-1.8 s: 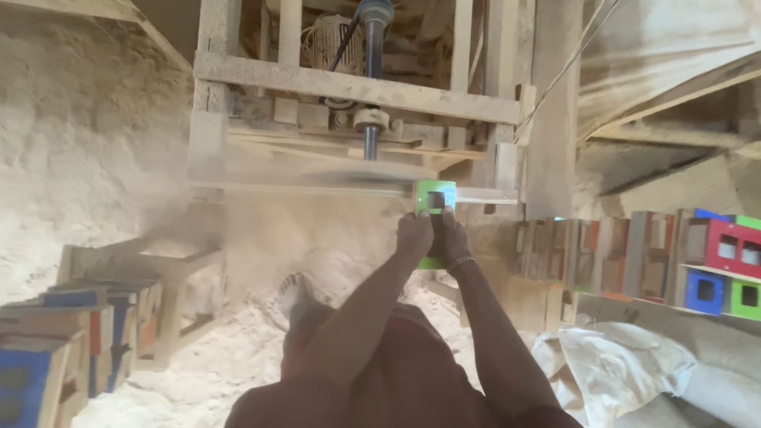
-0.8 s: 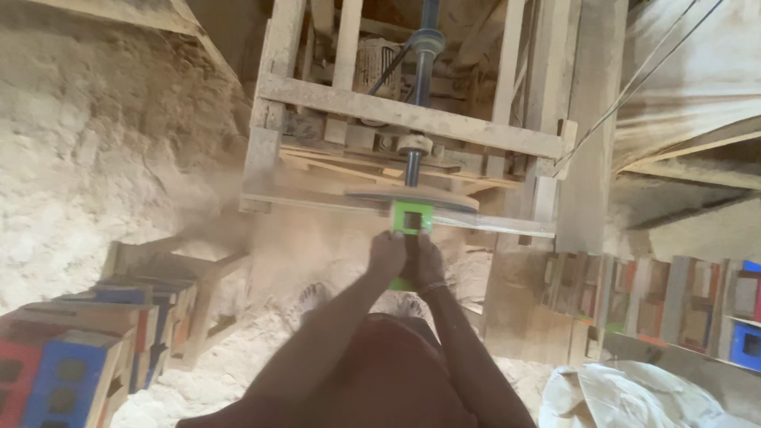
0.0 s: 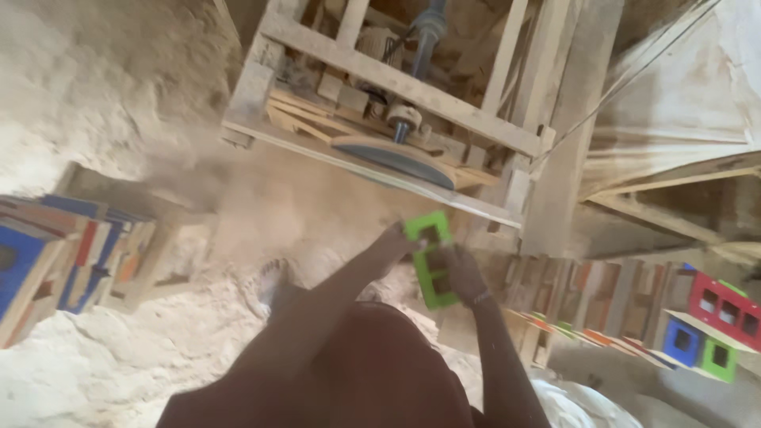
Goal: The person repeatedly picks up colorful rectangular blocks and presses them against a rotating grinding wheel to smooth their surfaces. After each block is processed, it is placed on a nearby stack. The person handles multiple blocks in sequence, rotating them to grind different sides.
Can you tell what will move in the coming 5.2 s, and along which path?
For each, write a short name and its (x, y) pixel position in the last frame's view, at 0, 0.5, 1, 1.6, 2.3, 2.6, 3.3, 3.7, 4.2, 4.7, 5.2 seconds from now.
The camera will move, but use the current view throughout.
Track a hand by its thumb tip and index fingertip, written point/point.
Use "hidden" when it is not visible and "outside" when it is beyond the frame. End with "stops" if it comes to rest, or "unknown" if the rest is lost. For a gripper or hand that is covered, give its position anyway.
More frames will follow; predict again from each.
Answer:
green block with three square holes: (433, 259) (346, 177) (353, 172) (448, 211) (360, 178) (371, 185) (478, 246) (403, 259) (364, 201) (405, 227) (446, 235)
left hand: (424, 240)/(427, 228) (326, 178)/(329, 168) (339, 172)/(333, 153) (437, 213)/(429, 202) (339, 178)/(340, 172) (357, 186)/(352, 174) (433, 257)/(433, 263) (398, 255)/(397, 239) (357, 191)/(358, 204) (401, 208)/(397, 216) (441, 224)/(433, 234)
right hand: (446, 242)/(440, 244) (382, 187)/(365, 191) (393, 180)/(375, 193) (488, 217)/(470, 232) (398, 189)/(380, 205) (410, 192)/(402, 197) (497, 253)/(503, 255) (423, 243)/(416, 241) (368, 202)/(378, 190) (396, 235)/(418, 210) (453, 221)/(454, 226)

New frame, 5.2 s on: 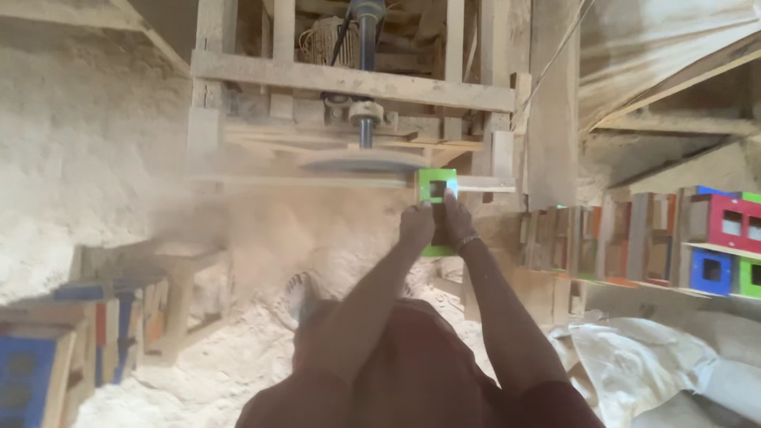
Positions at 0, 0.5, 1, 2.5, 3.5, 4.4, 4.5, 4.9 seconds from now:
green block with three square holes: (438, 212) (367, 253) (339, 176) (628, 280) hidden hidden hidden outside
blue block with three square holes: (23, 380) (23, 380) (23, 380) (23, 380) (23, 380) (176, 325) (243, 300) (402, 266)
left hand: (427, 204)/(424, 214) (365, 236)/(375, 235) (330, 173)/(340, 172) (482, 253)/(492, 256) (311, 290)/(314, 291) (156, 344)/(165, 343) (245, 331)/(245, 320) (363, 298)/(370, 295)
right hand: (440, 196)/(445, 198) (382, 254)/(391, 230) (390, 170)/(376, 171) (596, 286)/(555, 267) (643, 271)/(682, 257) (389, 291)/(391, 271) (381, 323)/(376, 286) (428, 293)/(427, 271)

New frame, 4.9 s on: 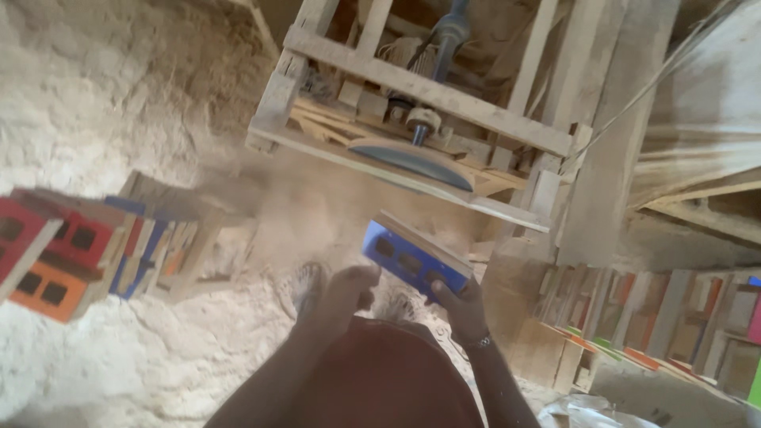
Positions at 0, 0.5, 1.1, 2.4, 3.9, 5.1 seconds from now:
blue block with three square holes: (415, 258) (372, 181) (403, 196) (386, 214) (410, 260) (438, 210)
left hand: (373, 269)/(379, 270) (353, 179)/(356, 180) (394, 197)/(390, 185) (373, 196)/(382, 207) (387, 243)/(397, 236) (423, 207)/(421, 198)
right hand: (434, 283)/(438, 265) (409, 190)/(390, 192) (447, 202)/(427, 214) (400, 203)/(382, 208) (434, 248)/(430, 250) (483, 212)/(465, 225)

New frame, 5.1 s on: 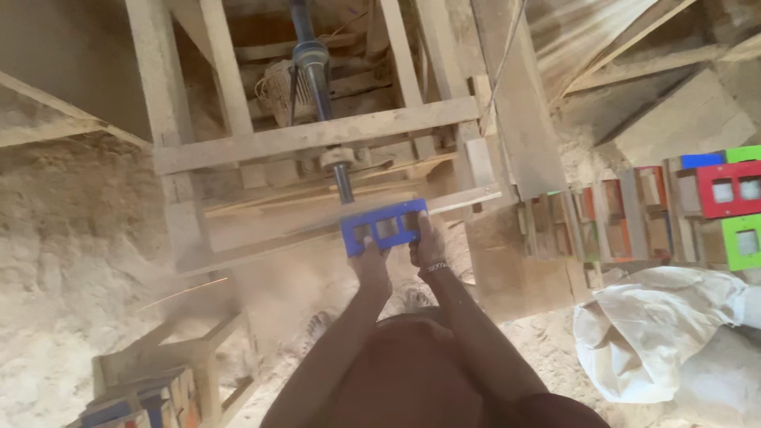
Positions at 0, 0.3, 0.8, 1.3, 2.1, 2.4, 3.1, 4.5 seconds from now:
blue block with three square holes: (385, 227) (427, 213) (385, 273) (319, 237) (421, 228) (419, 277) (332, 254) (407, 291)
left hand: (370, 237)/(363, 227) (415, 219)/(408, 212) (368, 289)/(358, 277) (298, 247)/(302, 242) (402, 252)/(414, 253) (411, 293)/(404, 267) (320, 248)/(330, 257) (418, 302)/(418, 294)
right hand: (424, 211)/(415, 231) (463, 197)/(459, 221) (431, 266)/(413, 267) (354, 220)/(352, 243) (455, 222)/(455, 218) (428, 279)/(438, 255) (336, 235)/(334, 255) (423, 304)/(430, 285)

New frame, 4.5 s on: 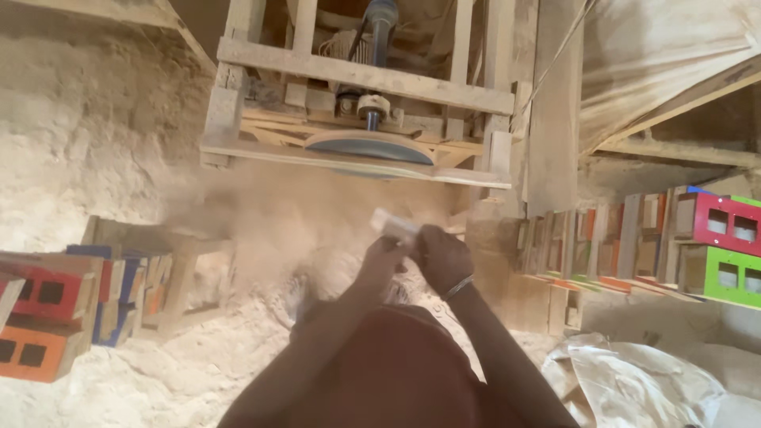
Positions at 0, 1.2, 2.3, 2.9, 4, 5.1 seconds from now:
blue block with three square holes: (398, 231) (372, 158) (627, 264) outside hidden hidden
red block with three square holes: (8, 297) hidden hidden hidden outside (381, 221)
left hand: (405, 245)/(407, 241) (359, 157)/(363, 158) (584, 246)/(593, 241) (381, 244)/(374, 240) (7, 306)/outside (362, 225)/(367, 223)
right hand: (409, 245)/(421, 231) (401, 159)/(396, 159) (704, 337)/(658, 288) outside (417, 259)/(422, 254) (425, 225)/(409, 226)

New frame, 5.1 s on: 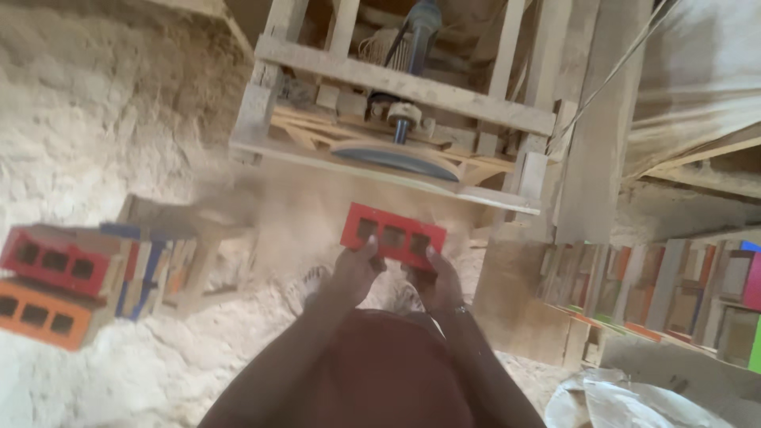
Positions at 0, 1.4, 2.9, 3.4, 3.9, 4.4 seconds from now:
red block with three square holes: (392, 235) (478, 203) (418, 213) (442, 233) (350, 193) (355, 173)
left hand: (371, 238)/(377, 237) (464, 208)/(463, 213) (412, 193)/(409, 203) (435, 217)/(440, 212) (323, 195)/(329, 187) (339, 173)/(339, 165)
right hand: (432, 249)/(417, 246) (523, 208)/(500, 215) (437, 205)/(420, 214) (453, 226)/(456, 236) (387, 204)/(367, 207) (394, 179)/(373, 194)

